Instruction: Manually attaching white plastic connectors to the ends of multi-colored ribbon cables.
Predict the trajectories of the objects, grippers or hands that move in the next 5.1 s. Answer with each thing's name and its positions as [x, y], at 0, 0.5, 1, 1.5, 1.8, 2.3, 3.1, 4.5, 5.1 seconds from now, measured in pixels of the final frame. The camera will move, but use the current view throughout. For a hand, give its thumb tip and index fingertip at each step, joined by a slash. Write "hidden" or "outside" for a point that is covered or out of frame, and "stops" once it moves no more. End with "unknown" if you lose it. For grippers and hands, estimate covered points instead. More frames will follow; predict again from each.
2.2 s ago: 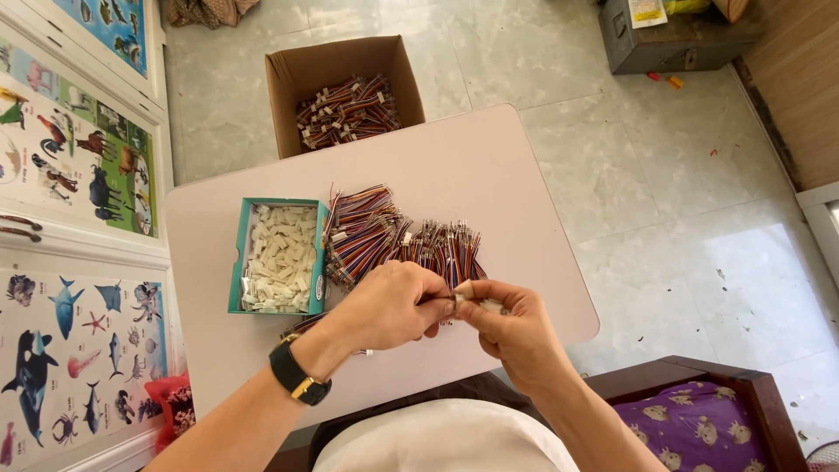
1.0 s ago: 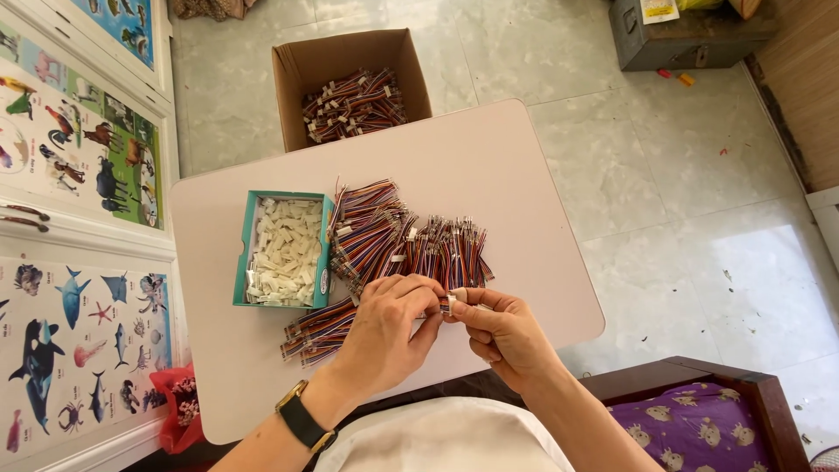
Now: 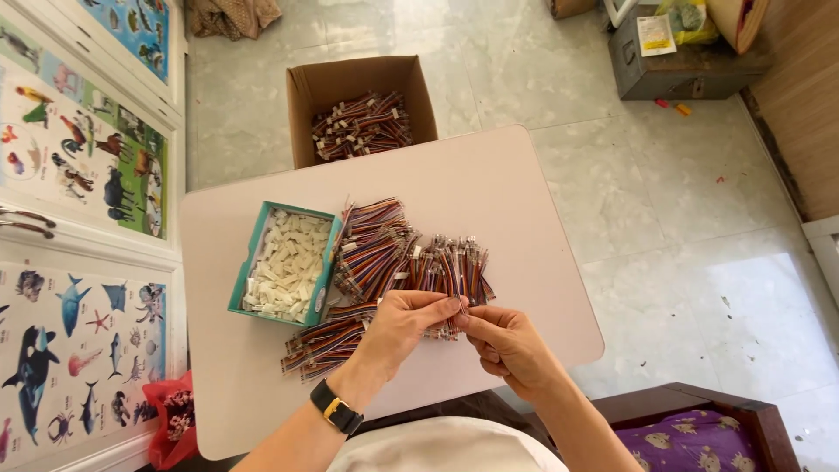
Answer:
multi-colored ribbon cable: [455, 291] [459, 312] [461, 335] [437, 320] [440, 338] [436, 320] [419, 341] [434, 315] [363, 301]
handful of white connectors: hidden hidden hidden [506, 317] [505, 323] [501, 336] [521, 339] hidden hidden
white plastic connector: hidden hidden hidden hidden [470, 285] [470, 300] [467, 321] [456, 312] [392, 296]
left hand: [458, 303]/[466, 304] [466, 286]/[481, 286] [484, 314]/[487, 331] [457, 294]/[465, 300] [463, 321]/[472, 332] [457, 313]/[467, 318] [452, 335]/[454, 345] [437, 320]/[432, 339] [361, 324]/[360, 313]
right hand: [465, 319]/[459, 326] [489, 326]/[477, 324] [484, 286]/[470, 286] [505, 283]/[471, 271] [488, 290]/[465, 285] [478, 301]/[473, 303] [484, 317]/[472, 306] [458, 320]/[455, 309] [453, 324]/[467, 332]

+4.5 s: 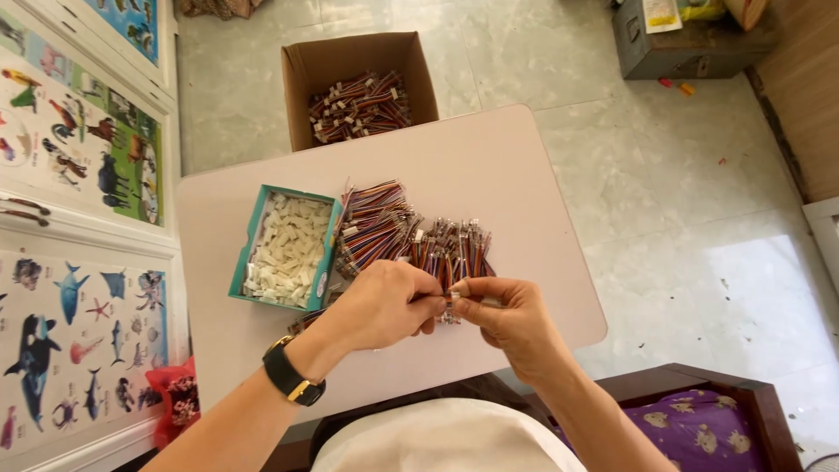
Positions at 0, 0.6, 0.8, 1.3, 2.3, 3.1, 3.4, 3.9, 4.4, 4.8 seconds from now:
multi-colored ribbon cable: [433, 302] [362, 289] hidden hidden hidden hidden hidden hidden hidden hidden
multi-colored ribbon cable: hidden hidden [448, 282] [462, 276] [454, 328] [429, 328] [427, 325] [419, 327] stops
handful of white connectors: hidden hidden hidden hidden hidden [506, 332] [511, 331] [523, 332] stops
white plastic connector: [455, 298] [390, 283] [382, 278] [382, 278] [382, 278] [382, 278] [382, 278] hidden hidden hidden
white plastic connector: hidden hidden hidden hidden hidden [466, 289] [466, 291] [474, 310] stops
left hand: [436, 306]/[430, 326] [359, 312]/[358, 301] [392, 308]/[389, 306] [463, 290]/[475, 290] [475, 311]/[480, 326] [454, 310]/[463, 320] [453, 307]/[463, 318] [456, 315]/[454, 332] [454, 312]/[455, 322] [452, 316]/[453, 325]
right hand: [457, 307]/[454, 296] [451, 311]/[466, 319] [450, 309]/[458, 319] [476, 301]/[477, 315] [477, 277]/[459, 289] [478, 279]/[462, 283] [477, 301]/[461, 284] [484, 307]/[470, 299] stops

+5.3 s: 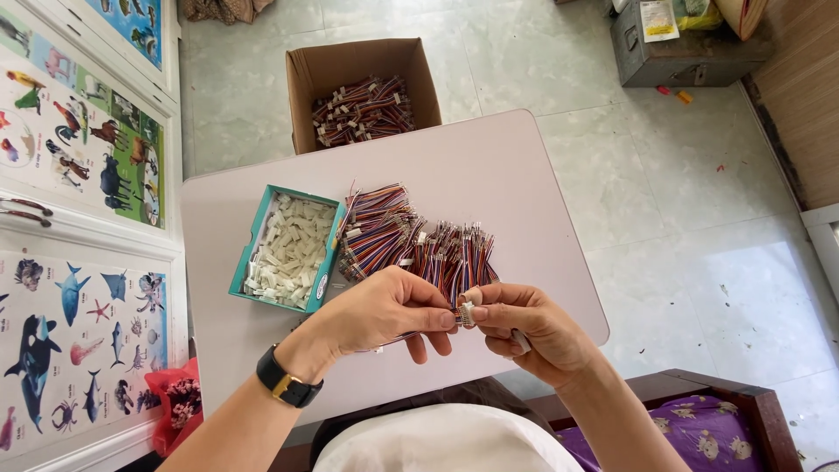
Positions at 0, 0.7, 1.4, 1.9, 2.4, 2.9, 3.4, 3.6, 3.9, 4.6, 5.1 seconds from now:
multi-colored ribbon cable: [414, 332] [425, 321] [434, 304] [455, 290] [359, 297] hidden hidden hidden hidden hidden hidden
multi-colored ribbon cable: hidden hidden hidden hidden hidden [440, 285] [477, 285] [463, 282] [450, 304] [446, 313] [440, 326]
handful of white connectors: [519, 340] [502, 306] [491, 307] hidden hidden hidden hidden hidden hidden [515, 316] [507, 330]
white plastic connector: [468, 315] [465, 304] [455, 301] [469, 288] [381, 299] hidden hidden hidden hidden hidden hidden
left hand: [453, 321]/[455, 331] [451, 314]/[456, 331] [443, 309]/[438, 332] [453, 299]/[444, 299] [370, 308]/[366, 311] [435, 314]/[431, 326] [455, 309]/[448, 312] [465, 306]/[468, 311] [458, 286]/[471, 285] [468, 304]/[478, 312] [468, 306]/[474, 316]
right hand: [475, 313]/[469, 302] [472, 309]/[465, 297] [458, 309]/[453, 299] [473, 290]/[470, 286] [449, 311]/[459, 321] [446, 314]/[450, 331] [459, 310]/[463, 326] [451, 323]/[461, 338] [448, 344]/[457, 361] [494, 286]/[475, 272] [479, 287]/[471, 288]

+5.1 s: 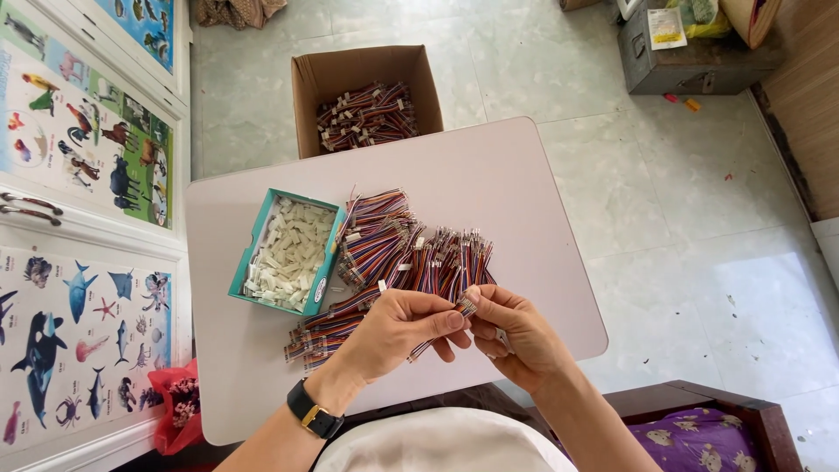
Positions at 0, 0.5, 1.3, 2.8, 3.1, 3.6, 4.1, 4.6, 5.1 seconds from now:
multi-colored ribbon cable: [435, 334] [432, 330] [403, 338] [430, 310] [427, 309] [353, 309] hidden hidden hidden
handful of white connectors: [503, 338] [508, 346] [517, 344] hidden hidden hidden [485, 343] hidden hidden
white plastic connector: [471, 299] [467, 308] [465, 313] [452, 307] [449, 308] [369, 307] hidden hidden hidden
left hand: [462, 315]/[468, 325] [462, 322]/[466, 331] [449, 323]/[448, 334] [446, 319]/[439, 343] [440, 317]/[425, 330] [357, 312]/[358, 319] [433, 301]/[451, 301] [456, 299]/[464, 296] [439, 279]/[458, 278]
right hand: [475, 295]/[468, 296] [472, 305]/[460, 304] [481, 309]/[463, 296] [458, 313]/[451, 303] [454, 310]/[450, 302] [468, 325]/[470, 336] [458, 314]/[457, 323] [463, 316]/[454, 322] [454, 348]/[447, 355]

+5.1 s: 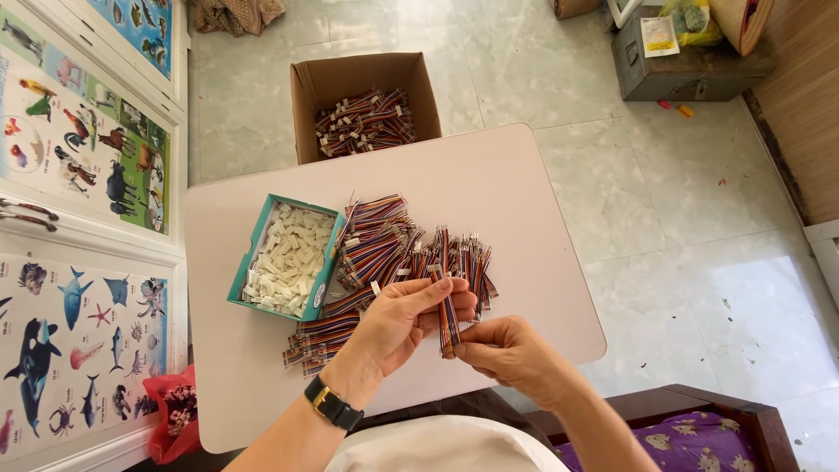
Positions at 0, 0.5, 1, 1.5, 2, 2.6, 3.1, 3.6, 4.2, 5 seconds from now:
multi-colored ribbon cable: [446, 312] [441, 336] [433, 350] [427, 345] [414, 344] [404, 343] [398, 341] [406, 340] [421, 327] [424, 308]
left hand: [443, 283]/[461, 282] [462, 305]/[474, 317] [457, 334]/[465, 342] [457, 332]/[470, 338] [460, 331]/[458, 342] [457, 328]/[455, 339] [453, 327]/[454, 338] [457, 331]/[454, 338] [450, 318]/[449, 342] [446, 317]/[439, 320]
right hand: [457, 351]/[449, 359] [481, 287]/[463, 294] [481, 301]/[467, 303] [473, 320]/[459, 319] [487, 316]/[470, 305] [481, 315]/[465, 299] [482, 315]/[465, 301] [476, 320]/[468, 309] [465, 309]/[462, 303] [466, 308]/[462, 302]

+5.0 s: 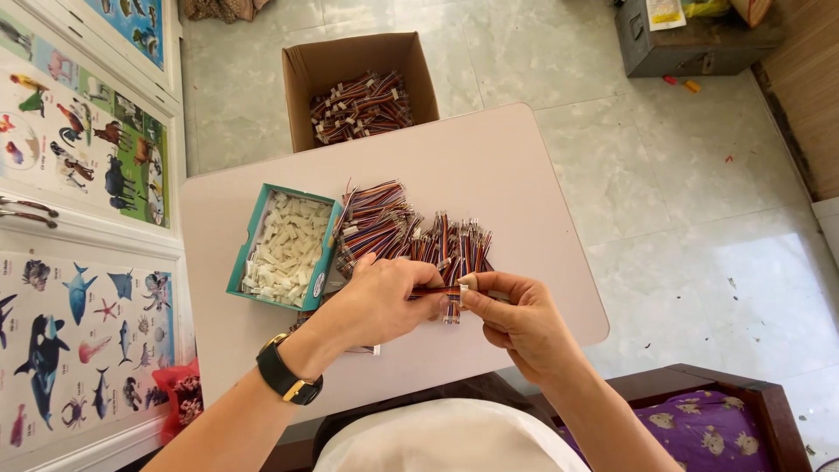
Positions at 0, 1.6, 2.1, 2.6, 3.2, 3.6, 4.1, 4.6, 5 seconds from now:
multi-colored ribbon cable: [419, 292] [339, 321] [339, 321] [339, 321] [339, 321] [339, 321] [339, 321] hidden hidden
multi-colored ribbon cable: hidden [449, 295] [471, 296] [448, 273] [442, 317] [430, 318] [442, 326] [431, 326] [427, 326]
handful of white connectors: hidden hidden hidden hidden hidden [508, 321] [522, 324] [538, 327] [543, 327]
white plastic connector: hidden hidden hidden hidden hidden hidden [477, 286] [483, 304] [486, 305]
right hand: [464, 293]/[461, 286] [475, 310]/[470, 326] [498, 327]/[492, 346] [463, 314]/[465, 340] [480, 275]/[471, 285] [490, 274]/[475, 277] [487, 290]/[477, 284] [496, 305]/[480, 291] [499, 303]/[484, 290]

